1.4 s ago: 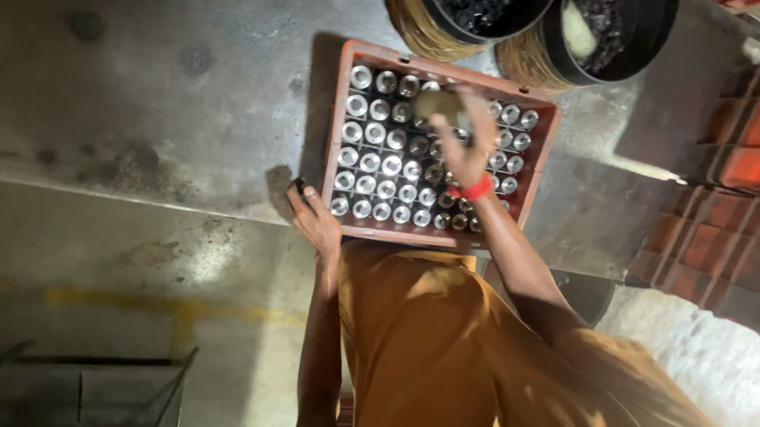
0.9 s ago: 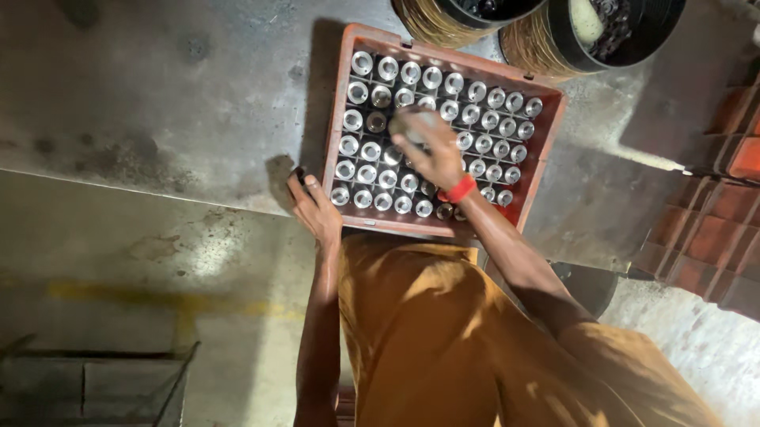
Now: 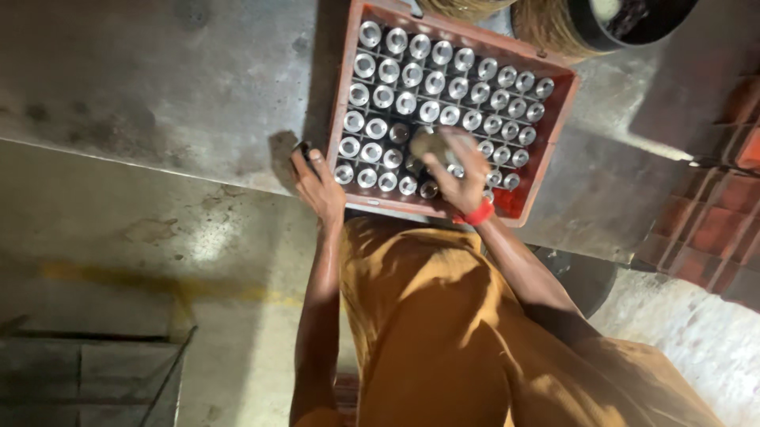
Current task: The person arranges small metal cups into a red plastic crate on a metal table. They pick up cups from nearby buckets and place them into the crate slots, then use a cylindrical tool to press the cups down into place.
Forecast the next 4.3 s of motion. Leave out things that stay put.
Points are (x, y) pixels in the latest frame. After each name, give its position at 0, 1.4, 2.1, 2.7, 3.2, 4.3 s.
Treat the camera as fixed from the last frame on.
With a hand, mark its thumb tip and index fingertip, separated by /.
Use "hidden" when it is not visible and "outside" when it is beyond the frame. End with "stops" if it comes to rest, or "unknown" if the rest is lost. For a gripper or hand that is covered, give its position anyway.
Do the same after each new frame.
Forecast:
pale cylindrical pressing tool: (437, 147) (408, 161) (449, 185) (446, 184) (420, 163) (385, 191)
left hand: (315, 151)/(306, 144) (315, 150)/(306, 145) (315, 150)/(305, 148) (293, 149)/(290, 140) (305, 144)/(311, 139) (334, 148)/(320, 137)
right hand: (425, 158)/(441, 134) (395, 179)/(396, 159) (438, 196)/(461, 179) (438, 192)/(456, 160) (412, 179)/(430, 152) (373, 200)/(374, 181)

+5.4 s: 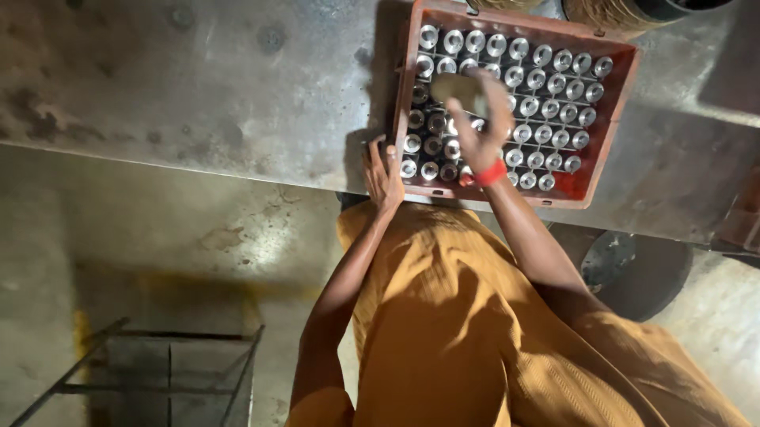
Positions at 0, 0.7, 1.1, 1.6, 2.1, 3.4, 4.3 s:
pale cylindrical pressing tool: (460, 90) (447, 46) (483, 38) (471, 35) (507, 51) (454, 82) (529, 170)
left hand: (392, 147)/(382, 135) (391, 146)/(381, 136) (391, 146)/(381, 136) (393, 145)/(382, 134) (389, 147)/(379, 137) (389, 144)/(379, 135) (377, 151)/(367, 142)
right hand: (450, 103)/(473, 78) (427, 56)/(440, 18) (469, 37)/(492, 2) (459, 34)/outside (497, 50)/(523, 20) (437, 97)/(444, 62) (518, 178)/(543, 157)

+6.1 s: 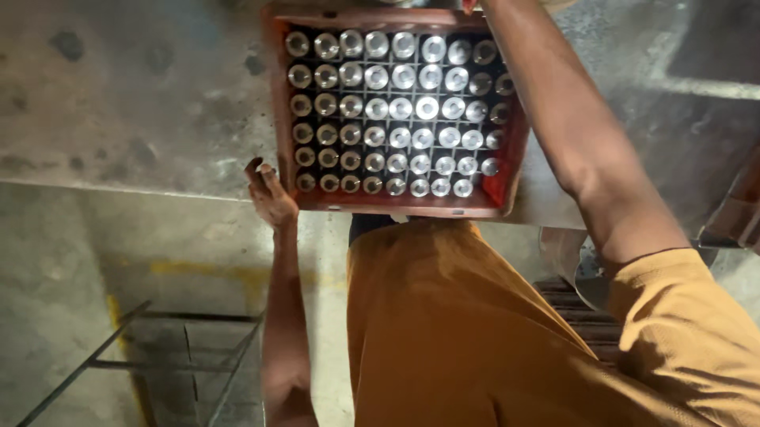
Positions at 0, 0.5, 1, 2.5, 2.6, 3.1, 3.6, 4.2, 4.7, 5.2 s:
small metal cup: (373, 185) (373, 185) hidden hidden hidden hidden (408, 187) (371, 186) stops
left hand: (264, 167)/(260, 159) (281, 166)/(274, 154) (322, 185)/(328, 174) (318, 193)/(327, 178) (328, 194)/(336, 181) (365, 177)/(370, 163) (324, 169)/(347, 162) (366, 178)/(373, 170) (397, 190)/(396, 173) (395, 195)/(396, 176)

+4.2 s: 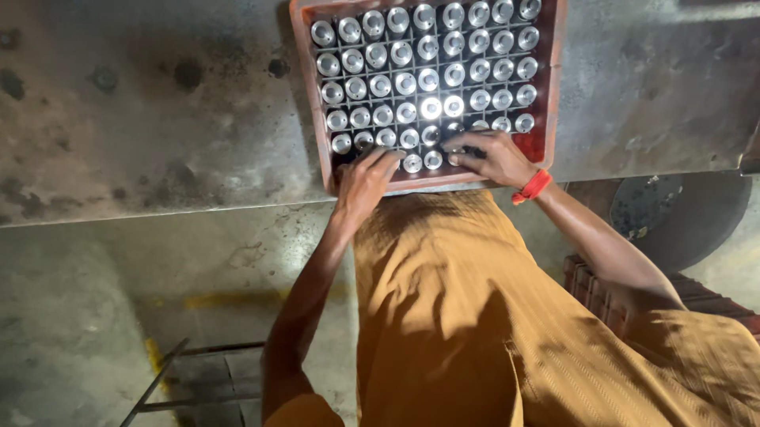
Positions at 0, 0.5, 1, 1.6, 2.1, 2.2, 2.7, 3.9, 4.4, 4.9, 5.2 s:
small metal cup: hidden hidden hidden hidden (540, 134) (552, 132) (503, 147) stops
small metal cup: (363, 141) (363, 141) (363, 141) (363, 141) (363, 141) (363, 141) (363, 141) (413, 121) (365, 137) stops
small metal cup: (360, 117) (360, 117) (360, 117) (360, 117) (360, 117) (360, 117) (360, 117) (360, 117) (360, 117) (360, 111) (394, 105)
left hand: (400, 160)/(406, 151) (431, 169)/(427, 153) (431, 174)/(428, 155) (466, 150)/(477, 134) (480, 148)/(466, 138) (478, 140)/(464, 133) (465, 161)/(472, 149) (333, 142)/(331, 132) (356, 166)/(354, 152) (356, 107)/(332, 95) (327, 112)/(317, 103)
right hand: (450, 165)/(441, 149) (461, 160)/(467, 144) (469, 165)/(466, 143) (497, 158)/(500, 133) (534, 131)/(537, 105) (565, 107)/(546, 94) (509, 141)/(502, 128) (409, 111)/(408, 108) (387, 151)/(384, 134) (356, 118)/(361, 106) (401, 82)/(401, 71)

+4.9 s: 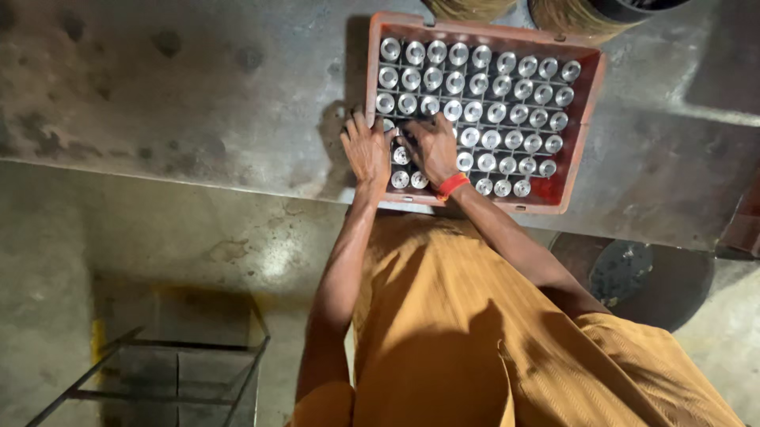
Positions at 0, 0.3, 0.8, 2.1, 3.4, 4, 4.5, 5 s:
small metal cup: (406, 129) (441, 129) (405, 128) stops
small metal cup: (414, 52) (414, 52) (414, 52) (414, 52) (414, 52) (415, 52) (471, 44) (416, 50)
left hand: (395, 126)/(376, 111) (376, 124)/(366, 114) (389, 148)/(390, 128) (384, 127)/(392, 102) (388, 102)/(396, 78) (386, 31)/(369, 6) (367, 15)/(367, 17) (392, 86)/(390, 55)
right hand: (396, 135)/(403, 126) (448, 112)/(447, 103) (414, 146)/(422, 126) (421, 128)/(416, 101) (423, 107)/(420, 80) (405, 52)/(412, 33) (483, 15)/(476, 2) (434, 79)/(436, 56)

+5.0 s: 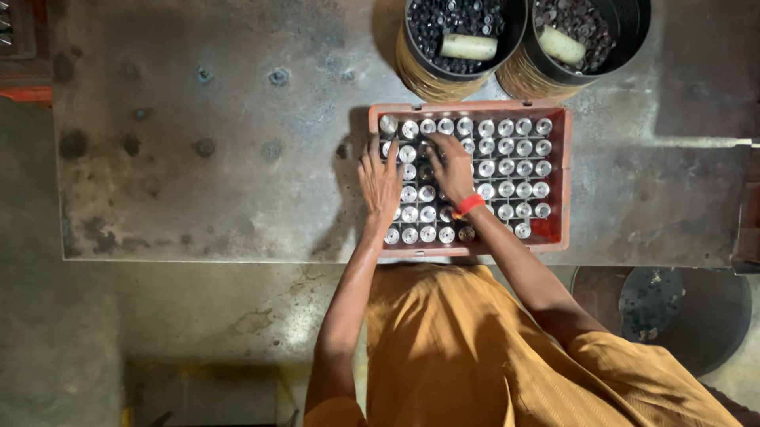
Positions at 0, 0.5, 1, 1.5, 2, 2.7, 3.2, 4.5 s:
small metal cup: (446, 126) (450, 125) (470, 128) (447, 128) stops
small metal cup: (448, 171) (448, 171) (448, 171) (448, 171) (448, 171) (445, 170) (479, 173) (443, 170)
left hand: (393, 157)/(388, 134) (435, 125)/(414, 106) (416, 117)/(401, 106) (421, 148)/(426, 127) (429, 146)/(413, 138) (426, 173)/(418, 162) (405, 159)/(398, 156) (430, 196)/(416, 188)
right hand: (428, 148)/(427, 131) (435, 125)/(445, 110) (478, 120)/(481, 112) (454, 156)/(453, 127) (457, 144)/(463, 136) (448, 173)/(451, 159) (501, 152)/(479, 151) (438, 195)/(446, 181)

